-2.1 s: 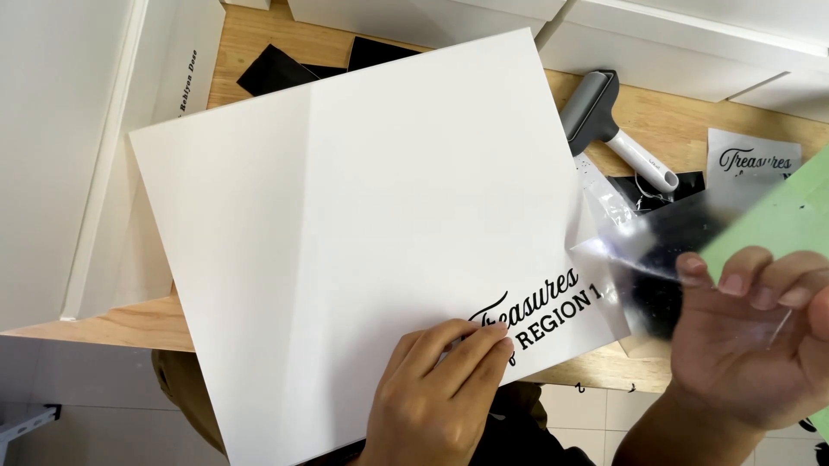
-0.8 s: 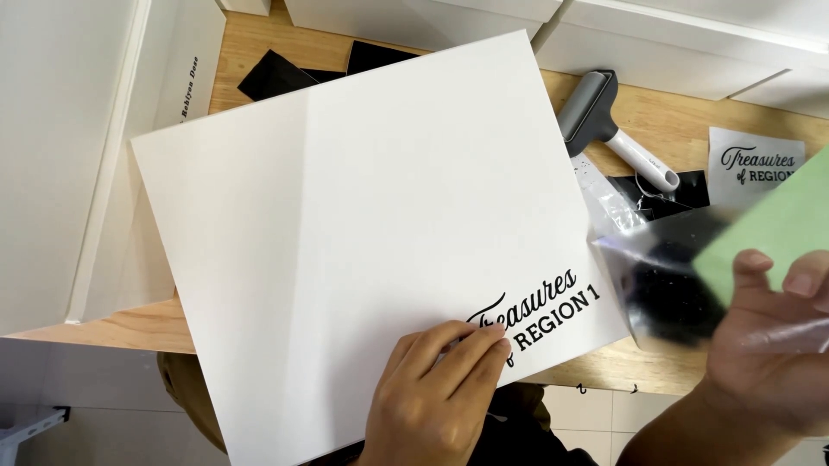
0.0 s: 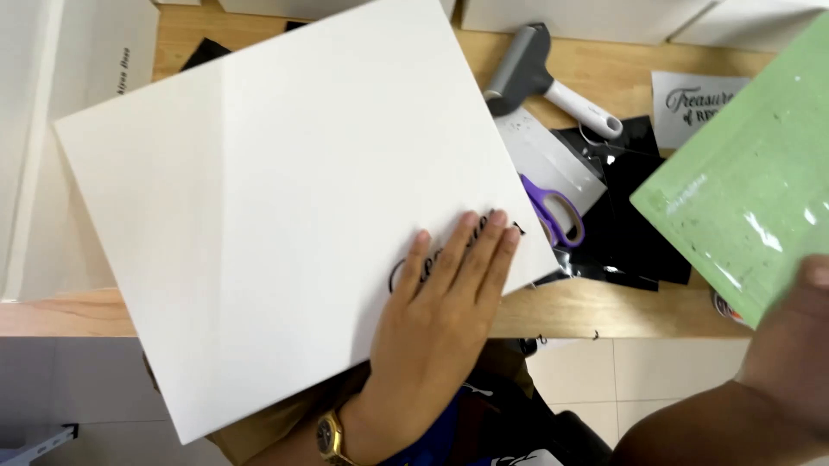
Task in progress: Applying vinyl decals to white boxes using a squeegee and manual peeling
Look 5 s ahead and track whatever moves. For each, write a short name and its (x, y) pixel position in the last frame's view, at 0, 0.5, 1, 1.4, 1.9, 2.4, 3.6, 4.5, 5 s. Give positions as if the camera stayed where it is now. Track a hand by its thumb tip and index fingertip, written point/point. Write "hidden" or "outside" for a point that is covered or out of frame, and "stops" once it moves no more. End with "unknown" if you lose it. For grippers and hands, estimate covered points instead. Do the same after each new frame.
clear transfer tape sheet: (596, 297) (568, 371) (522, 434) (527, 403) (532, 389) (532, 405) (484, 392) (512, 410) (514, 395)
black vinyl number 2 decal: (541, 340) (541, 340) (541, 340) (541, 340) (541, 340) (541, 340) (543, 348) (540, 382) (538, 375)
left hand: (481, 282)/(515, 232) (592, 458)/(562, 381) (530, 400)/(554, 364) (543, 360)/(550, 330) (531, 338)/(559, 323) (556, 366)/(560, 340) (484, 354)/(479, 330) (527, 387)/(518, 344) (531, 394)/(501, 323)

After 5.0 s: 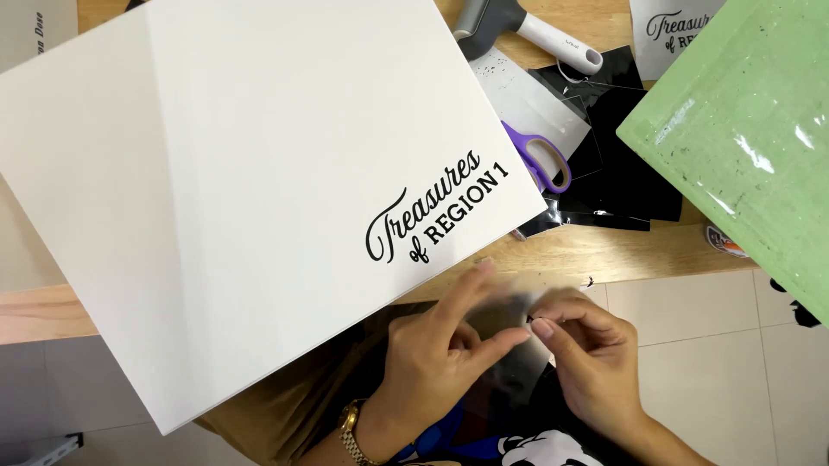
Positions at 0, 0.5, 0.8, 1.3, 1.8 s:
white box with lettering: (266, 166) (266, 166) (266, 166) (266, 166) (277, 188)
clear transfer tape sheet: (508, 343) (515, 353) (510, 365) (491, 354) (632, 311)
black vinyl number 2 decal: (530, 318) hidden hidden hidden (605, 254)
left hand: (525, 338)/(486, 267) (545, 396)/(497, 319) (524, 362)/(536, 350) (504, 365)/(432, 286) (318, 312)/(339, 246)
right hand: (536, 327)/(538, 324) (551, 365)/(557, 351) (527, 379)/(537, 370) (543, 329)/(543, 317) (635, 239)/(629, 242)

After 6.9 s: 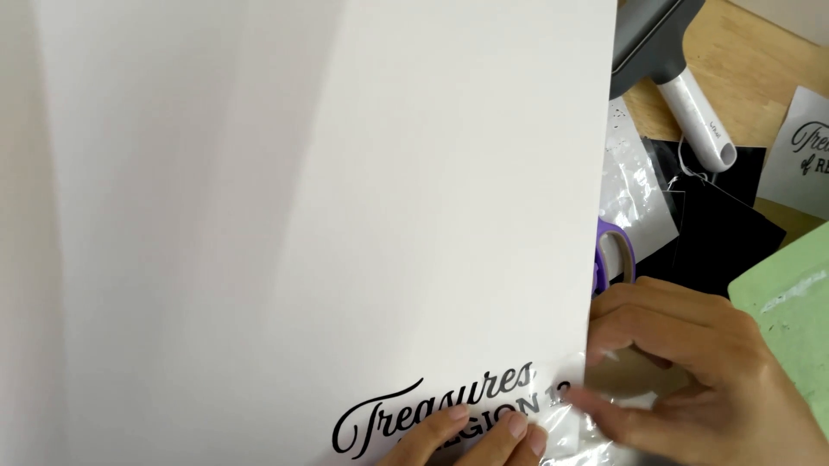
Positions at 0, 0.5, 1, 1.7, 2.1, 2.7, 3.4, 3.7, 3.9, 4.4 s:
white box with lettering: (324, 201) (324, 199) (324, 197) (320, 202) (321, 198) (311, 221) (299, 231) (294, 235) stops
clear transfer tape sheet: (589, 414) (592, 420) (595, 423) (599, 430) (611, 434) outside outside outside outside outside
right hand: (562, 389)/(584, 362) (561, 401)/(587, 362) (557, 401)/(590, 359) (556, 383)/(602, 369) (605, 365)/(601, 351) (615, 420)/(622, 420) outside outside outside outside

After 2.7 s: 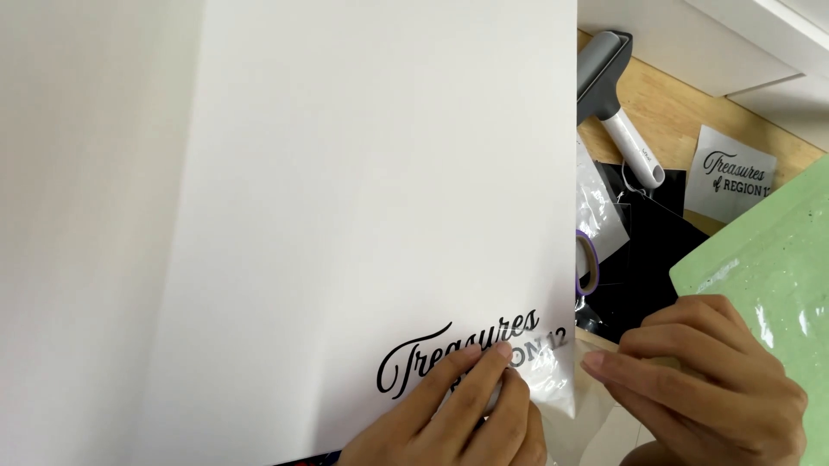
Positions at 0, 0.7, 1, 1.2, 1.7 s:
clear transfer tape sheet: (576, 401) (568, 422) (570, 432) (572, 436) (676, 450)
left hand: (538, 400)/(518, 406) (522, 420)/(511, 417) (513, 414)/(485, 457) (513, 414)/(487, 450) (529, 406)/outside
right hand: (590, 363)/(595, 362) (617, 422)/(599, 408) (628, 438)/(612, 423) (637, 440)/(615, 430) outside

